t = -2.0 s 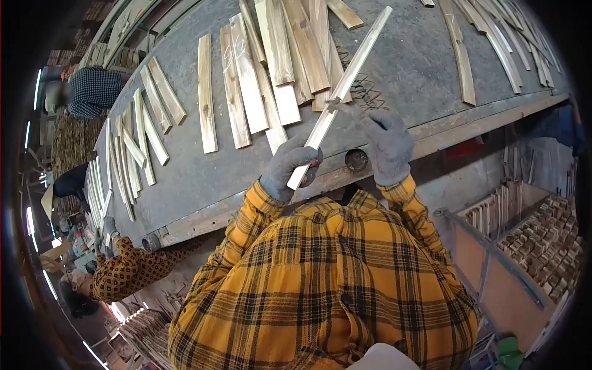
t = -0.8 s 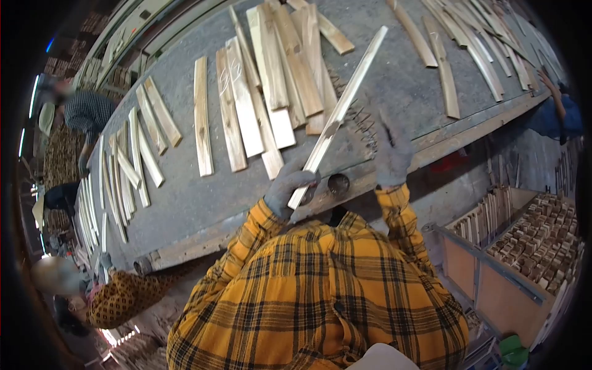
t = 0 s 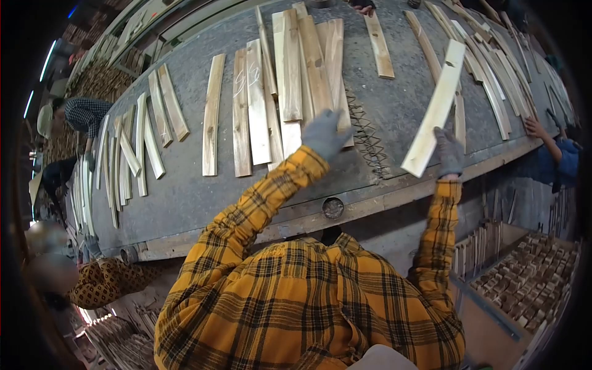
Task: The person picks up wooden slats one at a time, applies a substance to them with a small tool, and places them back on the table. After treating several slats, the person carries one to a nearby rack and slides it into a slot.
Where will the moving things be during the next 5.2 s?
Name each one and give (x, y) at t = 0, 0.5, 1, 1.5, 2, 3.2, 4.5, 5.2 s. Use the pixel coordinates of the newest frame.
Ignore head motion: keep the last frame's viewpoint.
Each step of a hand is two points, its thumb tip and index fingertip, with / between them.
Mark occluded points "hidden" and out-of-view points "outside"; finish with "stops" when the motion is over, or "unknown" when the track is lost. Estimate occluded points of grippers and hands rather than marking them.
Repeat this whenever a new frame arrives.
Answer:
small putty knife: (391, 131) (386, 114) (362, 142) (353, 156) (340, 157) (324, 156) (389, 125) (346, 219)
pale wooden slat with edge knot: (437, 107) (472, 107) stops
brown knotted slat chalked 2: (315, 67) (324, 122) (315, 161) (323, 159) (314, 163) (299, 163) (459, 125) (459, 125)
brown wooden slat chalked X: hidden (350, 120) (350, 120) (350, 120) (350, 120) (350, 120) (350, 120) (300, 162)
left hand: (355, 130)/(339, 111) (318, 171)/(328, 150) (309, 211)/(304, 182) (295, 225)/(278, 188) (289, 226)/(273, 189) (281, 222)/(264, 194) (338, 150)/(338, 146) (300, 156)/(318, 162)
right hand: (433, 130)/(438, 127) (378, 131)/(377, 131) (367, 161)/(365, 149) (357, 169)/(351, 152) (354, 176)/(344, 161) (331, 167)/(328, 157) (375, 144)/(364, 142) (359, 219)/(358, 214)

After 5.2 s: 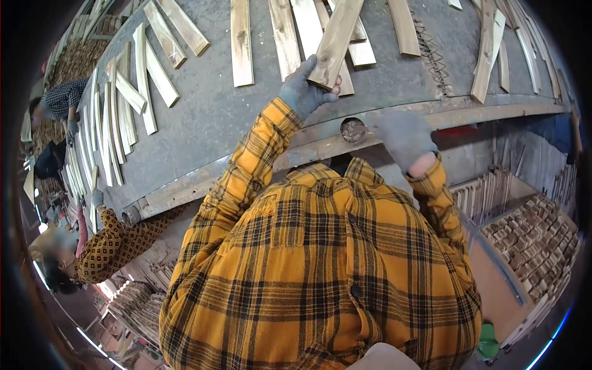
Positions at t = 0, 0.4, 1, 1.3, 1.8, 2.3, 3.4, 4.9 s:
small putty knife: (368, 129) (361, 136) (319, 90) (315, 86) (332, 88) (333, 108) hidden hidden
brown wooden slat chalked X: (339, 35) (339, 39) (322, 42) (323, 45) (325, 43) (335, 32) (296, 57) (469, 31)
whitish chalk-marked slat: (308, 23) (308, 23) (308, 23) (308, 23) (308, 23) (308, 23) (308, 23) (288, 42)
left hand: (310, 58)/(332, 65) (315, 48)/(342, 59) (287, 64)/(315, 71) (286, 63)/(319, 72) (287, 61)/(321, 73) (288, 65)/(321, 75) (282, 113)/(302, 115) (282, 112)/(281, 100)
right hand: (384, 130)/(382, 124) (370, 137)/(376, 135) (351, 108)/(339, 93) (345, 105)/(334, 90) (360, 108)/(354, 96) (359, 118)/(350, 104) (311, 61)/(308, 57) (383, 120)/(378, 117)

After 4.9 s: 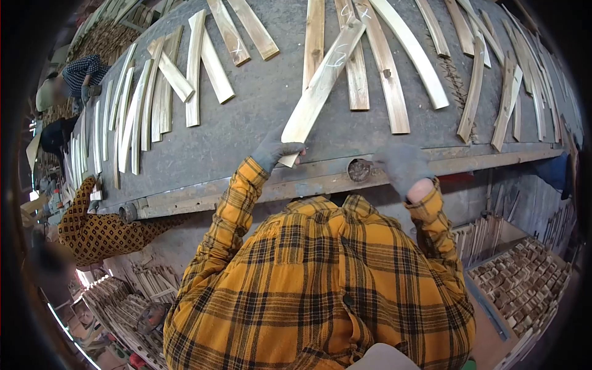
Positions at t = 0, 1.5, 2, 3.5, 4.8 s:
small putty knife: hidden hidden hidden (347, 115) (331, 129)
whitish chalk-marked slat: (322, 83) (482, 93) (500, 79) stops
tan knotted slat chalked X: (387, 67) (387, 67) (383, 58) (328, 92) (327, 98)
brown wooden slat chalked 9: (355, 60) (355, 60) (316, 43) (291, 57) (291, 57)
left hand: (302, 145)/(301, 133) (412, 120)/(403, 104) (338, 71)/(331, 68) (306, 158)/(301, 126) (294, 162)/(292, 128)
right hand: (389, 164)/(384, 161) (484, 121)/(483, 118) (395, 88)/(414, 82) (356, 126)/(348, 111) (340, 141)/(328, 124)

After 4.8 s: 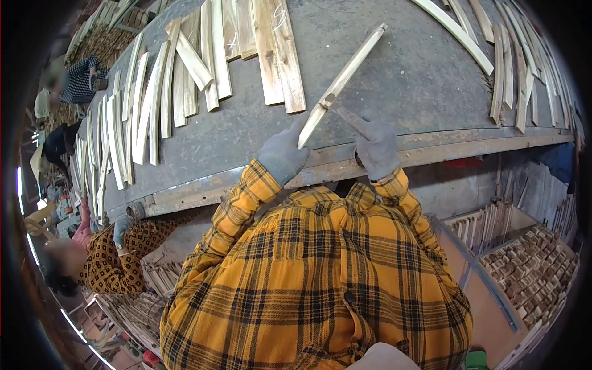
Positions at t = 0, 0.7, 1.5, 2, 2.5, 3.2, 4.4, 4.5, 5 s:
small putty knife: (346, 115) (362, 105) (365, 80) (418, 91) hidden hidden (309, 75) (326, 69) (325, 82)
tan knotted slat chalked X: (340, 83) (324, 98) (312, 85) (413, 57) (467, 58) (453, 68) stops
brown wooden slat chalked 9: (288, 54) (288, 54) (288, 54) (288, 54) (299, 23) (325, 35) (321, 27) stops
light wooden slat with dark knot: (267, 50) (267, 50) (267, 50) (267, 50) (267, 50) (267, 50) (257, 101) (262, 99) (246, 107)
left hand: (309, 150)/(305, 115) (303, 136)/(306, 134) (288, 142)/(307, 133) (384, 103)/(386, 106) (328, 97)/(307, 80) (360, 106)/(325, 83) (257, 174)/(247, 149) (246, 174)/(235, 145) (266, 167)/(273, 156)
right hand: (355, 127)/(342, 110) (370, 120)/(366, 112) (366, 98)/(361, 98) (398, 96)/(397, 100) (470, 94)/(469, 96) (358, 74)/(359, 70) (311, 86)/(307, 73) (327, 81)/(326, 67) (326, 92)/(325, 82)

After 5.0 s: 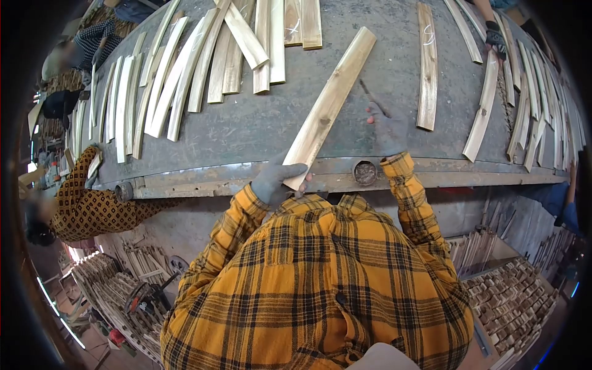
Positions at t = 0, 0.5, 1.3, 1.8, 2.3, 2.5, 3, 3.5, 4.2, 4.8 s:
small putty knife: (370, 95) (342, 82) (347, 89) (359, 97) (355, 75) (347, 88) (349, 83) (336, 94) (348, 83) (342, 108)
light wooden slat with dark knot: (328, 105) (324, 106) (320, 99) (317, 99) (322, 108) (322, 108) (318, 100) (314, 100) (315, 101) (317, 91)
left hand: (303, 166)/(308, 156) (293, 166)/(298, 157) (278, 166)/(275, 144) (275, 170)/(275, 149) (272, 178)/(282, 161) (273, 176)/(282, 160) (268, 176)/(267, 151) (263, 173)/(261, 146) (267, 181)/(270, 158) (295, 157)/(289, 123)
right hand: (370, 105)/(369, 95) (351, 93)/(345, 82) (358, 104)/(358, 97) (361, 105)/(357, 88) (364, 95)/(368, 84) (355, 105)/(356, 96) (359, 100)/(363, 95) (350, 109)/(353, 99) (355, 95)/(358, 82) (336, 123)/(336, 123)

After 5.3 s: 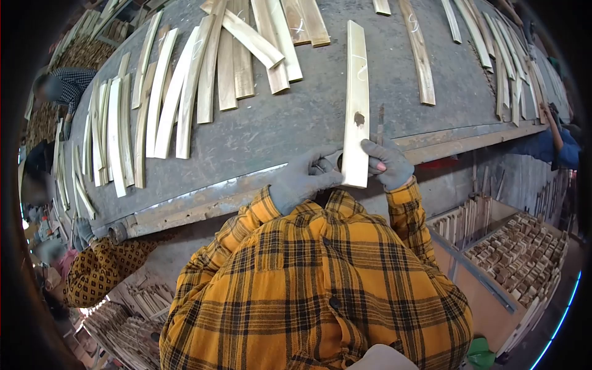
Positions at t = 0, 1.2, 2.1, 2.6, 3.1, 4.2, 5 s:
small putty knife: (380, 125) (327, 71) (425, 62) (373, 56) (384, 68) hidden (354, 82)
light wooden slat with dark knot: (357, 104) (435, 75) stops
plain cream wooden slat: (250, 38) (227, 66) (411, 64) (412, 51) stops
plain tan wooden slat: (268, 39) (268, 39) (258, 30) (338, 39) (371, 53) (372, 36) (372, 36)
cream and brown wooden slat: (285, 39) (285, 39) (285, 39) (285, 39) (271, 48) (440, 79) (439, 79)
tan wooden slat chalked X: (295, 21) (295, 21) (295, 21) (295, 21) (295, 21) outside (256, 105)
left hand: (338, 179)/(335, 154) (255, 147)/(266, 129) (286, 81)/(270, 68) (326, 105)/(312, 80) (282, 108)/(290, 89) (313, 26)/(285, 19) (255, 177)/(254, 156)
right hand: (365, 142)/(358, 144) (312, 92)/(312, 88) (414, 78)/(421, 71) (349, 70)/(346, 69) (374, 83)/(378, 78) (448, 110)/(456, 110) (355, 97)/(353, 87)

